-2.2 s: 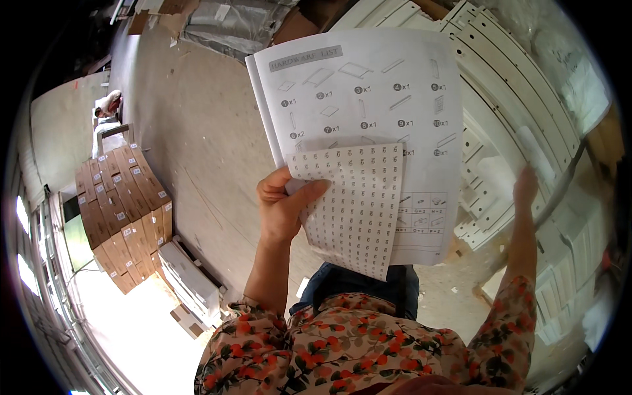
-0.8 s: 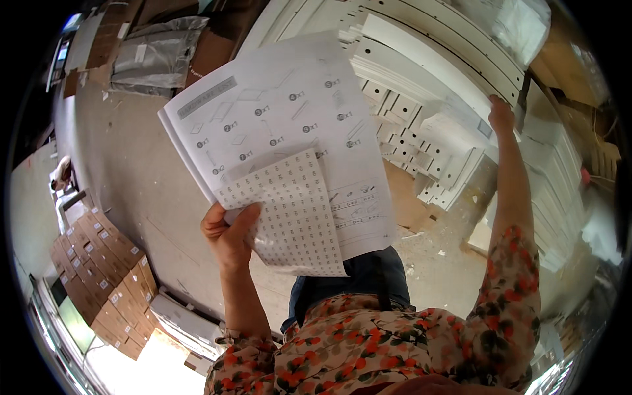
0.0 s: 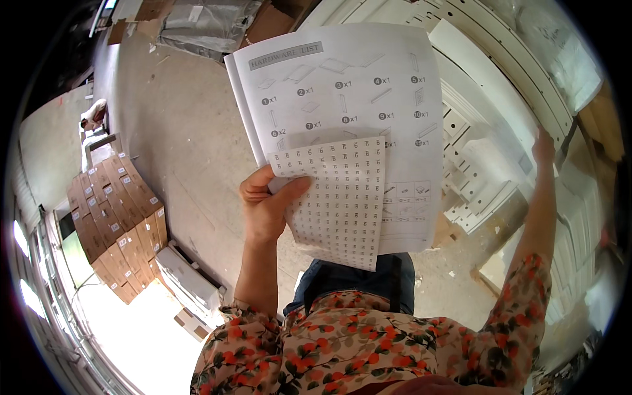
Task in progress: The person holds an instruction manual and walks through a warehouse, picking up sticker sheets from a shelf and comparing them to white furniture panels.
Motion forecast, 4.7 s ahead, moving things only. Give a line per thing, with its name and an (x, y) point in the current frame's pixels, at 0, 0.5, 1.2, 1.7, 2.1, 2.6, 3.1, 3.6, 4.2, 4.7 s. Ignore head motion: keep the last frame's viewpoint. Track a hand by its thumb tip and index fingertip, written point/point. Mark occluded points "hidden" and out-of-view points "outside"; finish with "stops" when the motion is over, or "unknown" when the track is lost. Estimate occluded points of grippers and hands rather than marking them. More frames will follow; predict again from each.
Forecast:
white instruction manual: (341, 130) (354, 137) (339, 153) (339, 146) (321, 181) (326, 210) (337, 224) (345, 205) (334, 210) (355, 197)
numbered sticker sheet: (334, 199) (346, 211) (334, 235) (334, 232) (325, 250) (321, 262) (326, 269) (327, 278) (314, 255) (333, 255)
long white furniture panel: (489, 81) (507, 148) stops
left hand: (303, 182)/(299, 166) (313, 188)/(310, 171) (297, 208)/(291, 189) (292, 201)/(283, 185) (282, 224)/(270, 207) (283, 241)/(271, 229) (289, 250)/(280, 241) (292, 260)/(284, 254) (271, 247)/(258, 240) (297, 240)/(290, 233)
right hand: (536, 140)/(538, 125) (507, 146)/(514, 130) (435, 232)/(444, 221) (443, 235)/(452, 228) (438, 232)/(448, 223) (438, 234)/(447, 225) (445, 212)/(445, 203) (452, 265)/(450, 234) (397, 283)/(404, 253) (414, 266)/(414, 242)

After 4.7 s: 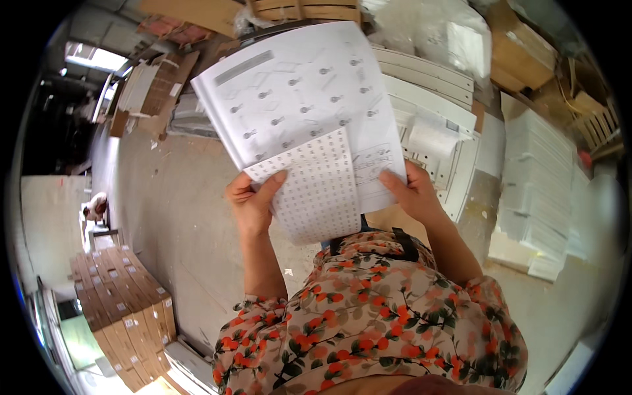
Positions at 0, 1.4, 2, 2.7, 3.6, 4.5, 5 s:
white instruction manual: (306, 120) (347, 115) (349, 119) (339, 121) (339, 120) (340, 125) (338, 119)
numbered sticker sheet: (311, 186) (267, 190) hidden hidden hidden (371, 230) hidden
left hand: (279, 176)/(272, 165) (247, 188)/(248, 177) (320, 163)/(318, 151) (313, 165)/(311, 154) unknown
right hand: (384, 178)/(376, 166) (415, 158)/(406, 158) (416, 165)/(408, 164) (410, 168)/(402, 166) (412, 170)/(405, 156) (437, 157)/(438, 151) (440, 159)/(434, 139)

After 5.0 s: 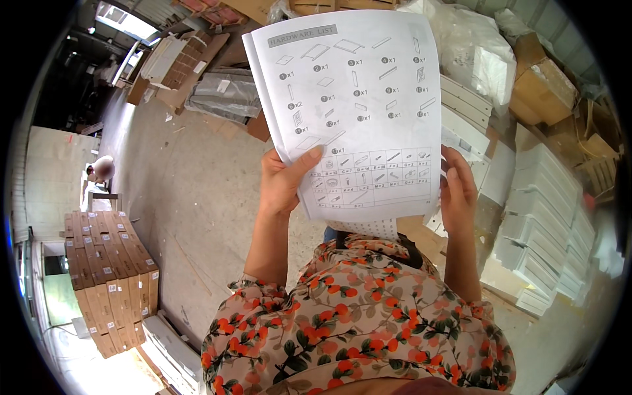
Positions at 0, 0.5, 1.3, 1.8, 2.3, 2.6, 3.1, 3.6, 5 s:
white instruction manual: (351, 113) (347, 112) (346, 115) (325, 112) (350, 114) (347, 111) (328, 114) (342, 111) (337, 112)
numbered sticker sheet: hidden hidden hidden (362, 211) (371, 222) (365, 218) (355, 210) (369, 178) hidden
long white furniture panel: (459, 126) (459, 126) (459, 126) (459, 126) (459, 126) (459, 126) (459, 126) (459, 126) (394, 74)
right hand: (451, 172)/(448, 150) (442, 177)/(443, 152) (433, 182)/(438, 155) (407, 196)/(401, 177) (396, 220)/(389, 193) (390, 230)/(378, 188) (417, 181)/(413, 178) (451, 144)/(457, 130) (453, 143)/(456, 127)

